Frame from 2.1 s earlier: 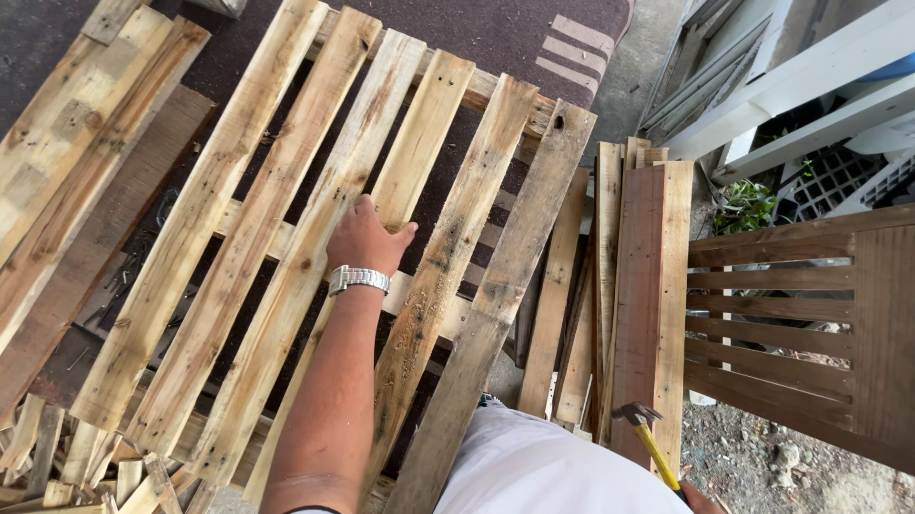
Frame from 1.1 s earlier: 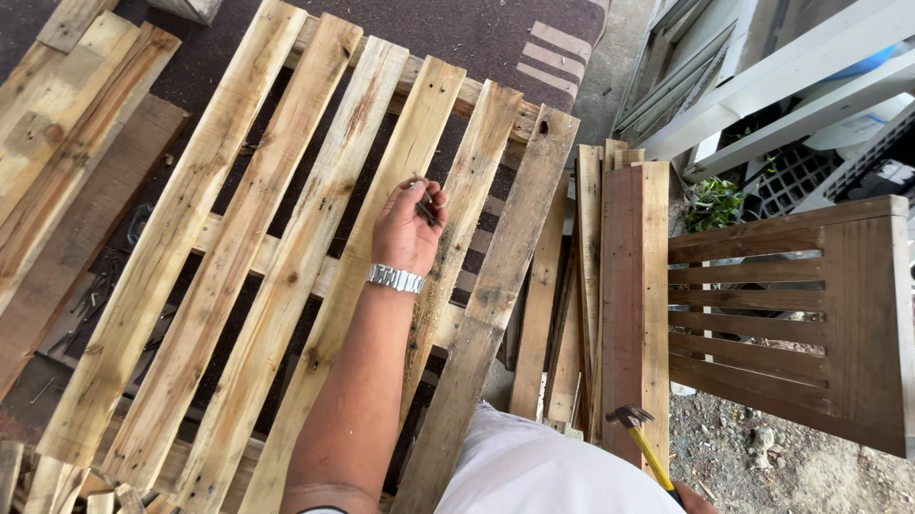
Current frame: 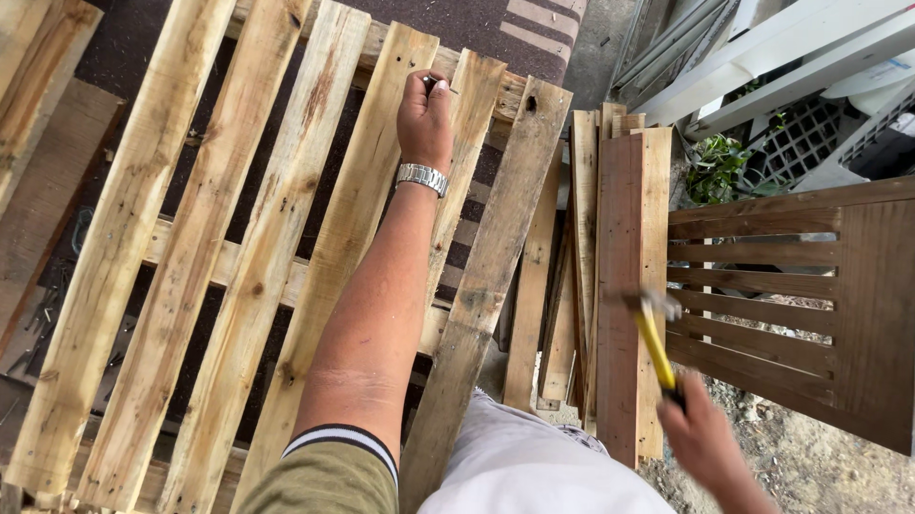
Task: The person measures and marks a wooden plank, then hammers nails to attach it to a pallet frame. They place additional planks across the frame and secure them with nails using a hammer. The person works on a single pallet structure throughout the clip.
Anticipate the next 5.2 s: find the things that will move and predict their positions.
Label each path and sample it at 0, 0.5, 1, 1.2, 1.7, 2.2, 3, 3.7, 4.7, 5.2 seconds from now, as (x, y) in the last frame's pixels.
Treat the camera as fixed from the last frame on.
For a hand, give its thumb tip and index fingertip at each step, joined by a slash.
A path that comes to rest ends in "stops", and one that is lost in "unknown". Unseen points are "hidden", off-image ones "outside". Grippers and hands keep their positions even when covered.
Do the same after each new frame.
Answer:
claw hammer with yellow and black handle: (655, 347) (483, 78) (506, 60) (532, 89) (560, 94) (559, 97) (602, 128) (639, 56) (541, 119) (531, 107)
small bunch of nails: (429, 84) (428, 85) (446, 82) (462, 75) hidden hidden hidden hidden hidden hidden
left hand: (443, 70)/(448, 72) (440, 65)/(447, 69) (460, 58)/(461, 61) (479, 49)/(475, 49) (491, 74)/(488, 70) (492, 80)/(491, 77) (483, 135)/(440, 92) (475, 186)/(426, 149) (478, 183)/(431, 144) (477, 182)/(429, 141)
right hand: (662, 398)/(667, 392) (522, 113)/(521, 94) (542, 116)/(541, 95) (559, 142)/(561, 115) (580, 159)/(580, 135) (574, 158)/(579, 147) (607, 192)/(613, 179) (630, 160)/(633, 164) (592, 161)/(598, 161) (572, 166)/(582, 164)

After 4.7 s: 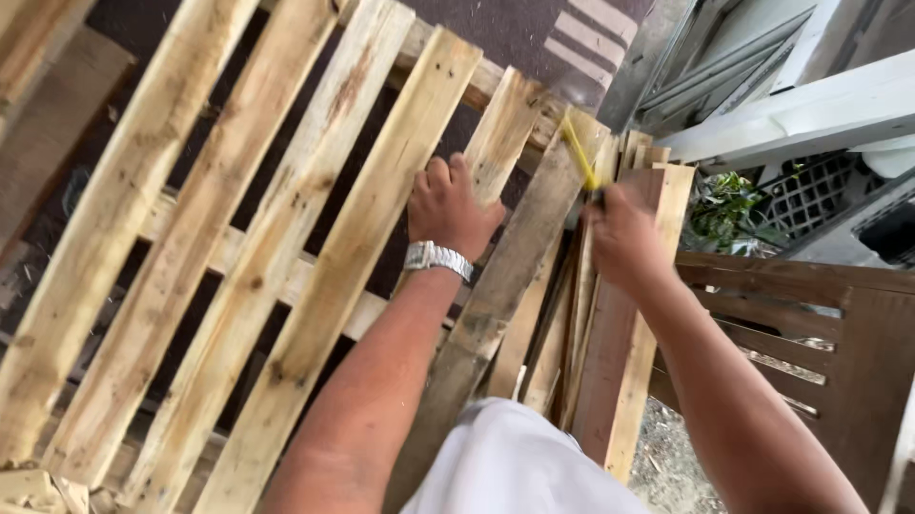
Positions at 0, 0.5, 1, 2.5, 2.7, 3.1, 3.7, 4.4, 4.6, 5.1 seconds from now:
claw hammer with yellow and black handle: (579, 153) (572, 141) (713, 141) (612, 379) (610, 299) (520, 123) (541, 120) (522, 82) (523, 86) (605, 217)
small metal nail: hidden hidden hidden (455, 26) (463, 37) (453, 35) (465, 56) stops
left hand: (501, 204)/(459, 156) (501, 204)/(458, 154) (501, 204)/(458, 161) (454, 31)/(457, 31) (460, 40)/(463, 38) (451, 36)/(455, 33) (466, 54)/(468, 57) (467, 57)/(464, 64) (465, 64)/(461, 74) (437, 170)/(388, 110)
right hand: (624, 206)/(629, 205) (604, 210)/(614, 207) (618, 189)/(624, 192) (616, 423)/(620, 426) (609, 355)/(609, 354) (529, 171)/(538, 166) (547, 179)/(542, 175) (536, 151)/(540, 153) (533, 154)/(540, 151) (604, 270)/(605, 261)

